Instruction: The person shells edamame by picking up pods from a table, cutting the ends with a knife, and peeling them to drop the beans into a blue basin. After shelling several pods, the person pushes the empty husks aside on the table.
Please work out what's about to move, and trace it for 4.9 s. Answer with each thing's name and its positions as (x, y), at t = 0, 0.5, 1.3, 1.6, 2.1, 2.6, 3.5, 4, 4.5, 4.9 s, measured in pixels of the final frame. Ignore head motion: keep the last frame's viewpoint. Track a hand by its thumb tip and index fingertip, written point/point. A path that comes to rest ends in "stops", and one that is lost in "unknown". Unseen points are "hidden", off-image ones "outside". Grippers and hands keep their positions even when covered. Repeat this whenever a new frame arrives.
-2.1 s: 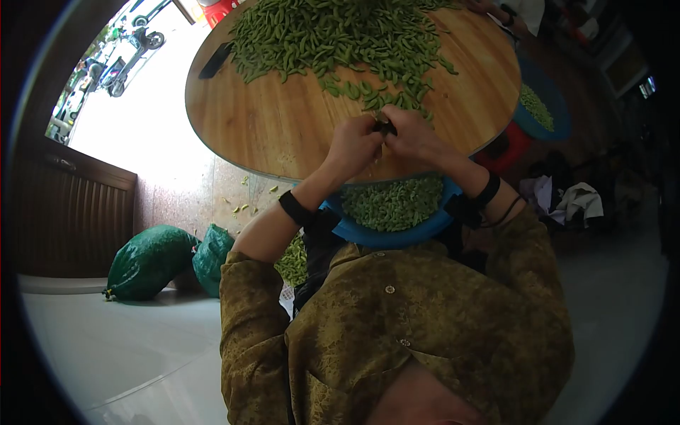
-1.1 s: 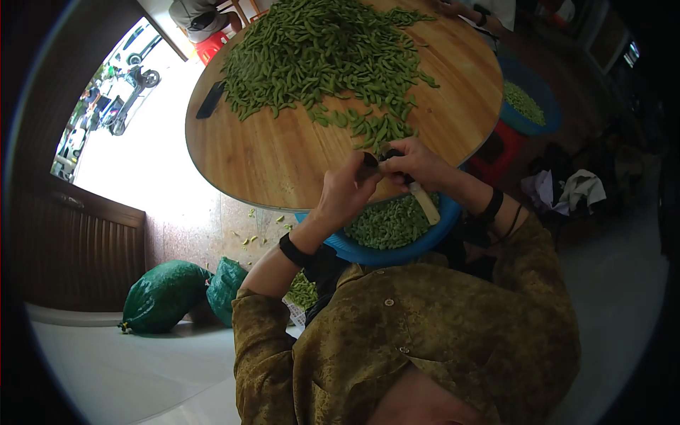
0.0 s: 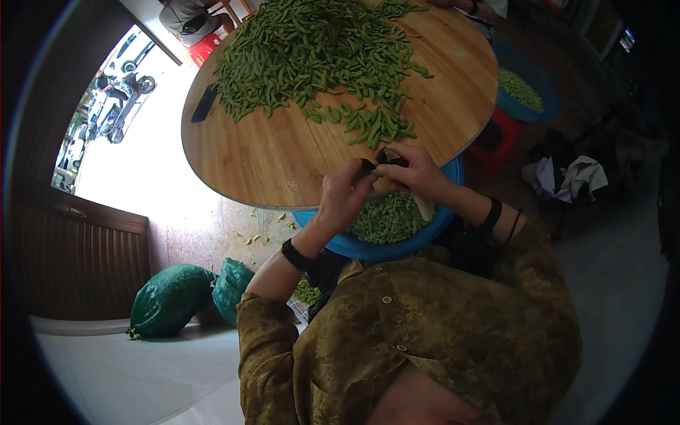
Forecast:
small knife with a pale handle: (413, 191) (406, 194) (412, 191) (414, 189) (421, 170) (400, 176) (408, 186) (403, 189) (387, 160) (386, 166)
green edamame pod: hidden hidden hidden hidden (364, 121) (356, 130) (357, 140) (357, 139) (366, 156) (366, 167)
left hand: (372, 179)/(369, 174) (364, 173)/(367, 162) (345, 141)/(342, 137) (375, 135)/(367, 130) (364, 123)/(356, 116) (348, 135)/(349, 137) (342, 140)/(352, 135) (344, 144)/(352, 152) (361, 167)/(358, 171) (364, 177)/(358, 173)
right hand: (381, 169)/(383, 170) (371, 173)/(374, 171) (380, 205)/(376, 197) (390, 194)/(391, 185) (398, 134)/(395, 136) (370, 139)/(356, 139) (376, 145)/(354, 137) (375, 149)/(369, 151) (368, 161)/(373, 148) (373, 165)/(376, 158)

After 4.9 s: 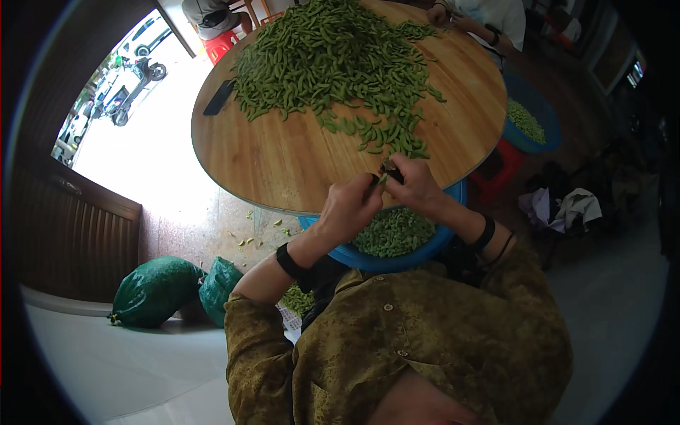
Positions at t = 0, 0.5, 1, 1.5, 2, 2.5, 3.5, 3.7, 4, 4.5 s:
small knife with a pale handle: (399, 181) (417, 217) (419, 219) (412, 220) (407, 216) (402, 212) (408, 221) (407, 212) (432, 212) (433, 208)
green edamame pod: (381, 180) (376, 184) (373, 181) (375, 180) (376, 187) (376, 213) (374, 206) hidden hidden hidden
left hand: (379, 188)/(373, 185) (375, 188)/(376, 181) (365, 184)/(371, 184) (367, 183)/(371, 183) (367, 183)/(372, 182) (364, 207)/(364, 208) (375, 215)/(371, 210) (318, 167)/(312, 161) (364, 193)/(356, 189) (312, 246)/(313, 235)
right hand: (387, 178)/(391, 172) (385, 199)/(378, 193) (389, 190)/(381, 194) (386, 190)/(374, 192) (384, 193)/(379, 190) (386, 212)/(388, 202) (381, 208)/(383, 206) (385, 210)/(387, 205) (394, 198)/(398, 197) (417, 169)/(411, 171)

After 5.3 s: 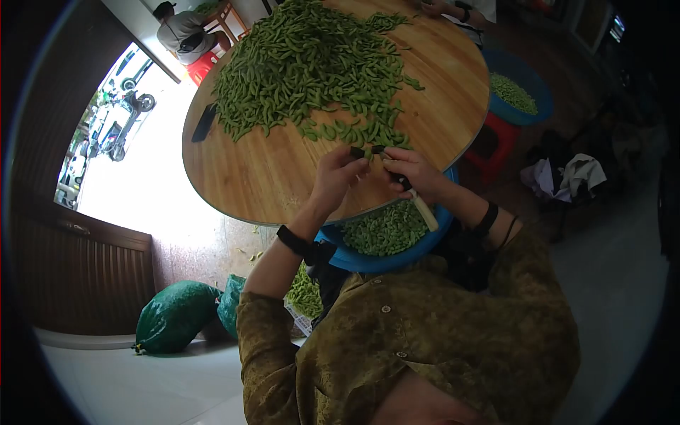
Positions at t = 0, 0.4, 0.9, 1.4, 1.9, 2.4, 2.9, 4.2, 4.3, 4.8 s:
small knife with a pale handle: (414, 195) (404, 203) (401, 204) (398, 199) (411, 203) (407, 204) (400, 208) (404, 213) (405, 209) (390, 195)
green edamame pod: (369, 152) (362, 162) (359, 167) (375, 194) hidden hidden hidden hidden hidden hidden
green edamame pod: hidden hidden hidden hidden hidden (367, 162) (362, 164) (363, 178) (370, 176) (372, 192)
left hand: (365, 162)/(363, 158) (358, 168)/(359, 165) (350, 166)/(352, 163) (369, 197)/(372, 197) (348, 175)/(351, 169) (364, 168)/(364, 167) (362, 171)/(359, 167) (358, 178)/(364, 177) (361, 178)/(368, 180) (367, 195)/(368, 197)
right hand: (387, 163)/(385, 169) (377, 171)/(364, 170) (378, 172)/(361, 167) (380, 201)/(379, 194) (379, 193)/(382, 190) (383, 172)/(373, 171) (377, 175)/(371, 180) (378, 186)/(368, 184) (375, 189)/(371, 183) (381, 193)/(379, 176)

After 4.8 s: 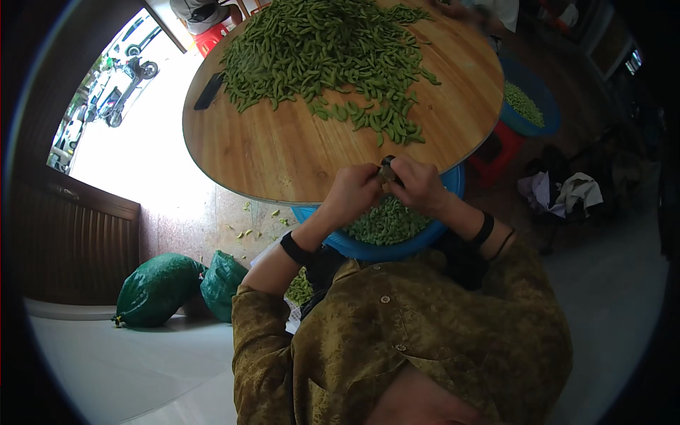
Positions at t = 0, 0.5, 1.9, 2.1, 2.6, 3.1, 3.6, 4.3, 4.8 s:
small knife with a pale handle: (402, 183) (404, 181) (425, 208) (405, 186) (408, 204) (403, 206) (411, 210) (411, 211) (404, 183)
green edamame pod: (384, 177) (387, 175) (390, 197) (385, 192) (369, 177) (372, 176) (375, 177) (376, 179) (379, 183)
left hand: (378, 180)/(378, 183) (379, 183)/(384, 190) (342, 179)/(350, 170) (348, 174)/(355, 171) (359, 173)/(361, 174) (371, 180)/(371, 173) (366, 175)/(368, 177) (365, 176)/(370, 171) (370, 182)/(374, 183)
right hand: (392, 180)/(393, 162) (391, 188)/(395, 169) (395, 195)/(392, 192) (384, 152)/(379, 152) (375, 177)/(376, 180) (378, 176)/(377, 177) (386, 181)/(371, 177) (387, 185)/(368, 168) (384, 185)/(385, 183)

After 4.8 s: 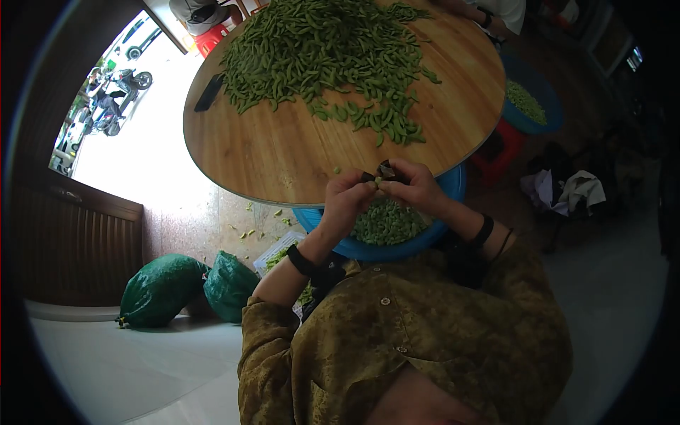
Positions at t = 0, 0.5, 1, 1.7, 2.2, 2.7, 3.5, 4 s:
small knife with a pale handle: (404, 184) (397, 227) (417, 183) (397, 139) (426, 175) (424, 186) (423, 203) (418, 201)
green edamame pod: (378, 184) (380, 229) hidden hidden hidden hidden hidden hidden
left hand: (369, 183)/(373, 184) (370, 241)/(370, 241) (335, 178)/(336, 172) (358, 168)/(361, 161) (373, 157)/(370, 147) (374, 151)/(367, 144) (375, 158)/(382, 157) (371, 157)/(378, 154)
right hand: (383, 185)/(384, 184) (391, 242)/(387, 230) (405, 190)/(400, 181) (382, 145)/(384, 130) (401, 147)/(401, 156) (400, 156)/(401, 165) (404, 166)/(384, 154) (399, 168)/(381, 157)

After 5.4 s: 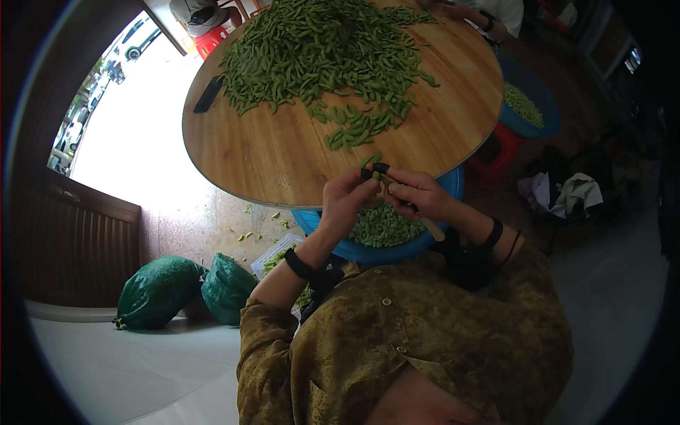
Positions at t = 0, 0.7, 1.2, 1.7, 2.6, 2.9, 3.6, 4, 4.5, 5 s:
small knife with a pale handle: (420, 215) (418, 213) (404, 196) (424, 193) (415, 211) (415, 210) (406, 184) (397, 189) (404, 204) (429, 186)
green edamame pod: (377, 177) (380, 186) (378, 200) hidden hidden hidden hidden hidden hidden hidden
green edamame pod: (375, 158) (375, 158) (375, 158) (375, 158) (379, 167) (379, 170) (382, 189) hidden hidden hidden
left hand: (371, 183)/(375, 178) (369, 178)/(375, 175) (370, 207)/(368, 215) (357, 172)/(368, 163) (375, 171)/(376, 171) (373, 175)/(376, 171) (373, 184)/(376, 188) (341, 241)/(343, 237) (374, 277)/(357, 278) (373, 155)/(367, 147)
right hand: (394, 186)/(374, 177) (397, 192)/(375, 176) (391, 200)/(392, 189) (394, 167)/(396, 174) (393, 177)/(375, 167) (392, 180)/(374, 166) (391, 189)/(391, 176) (393, 191)/(392, 177) (399, 216)/(399, 204) (400, 159)/(402, 167)

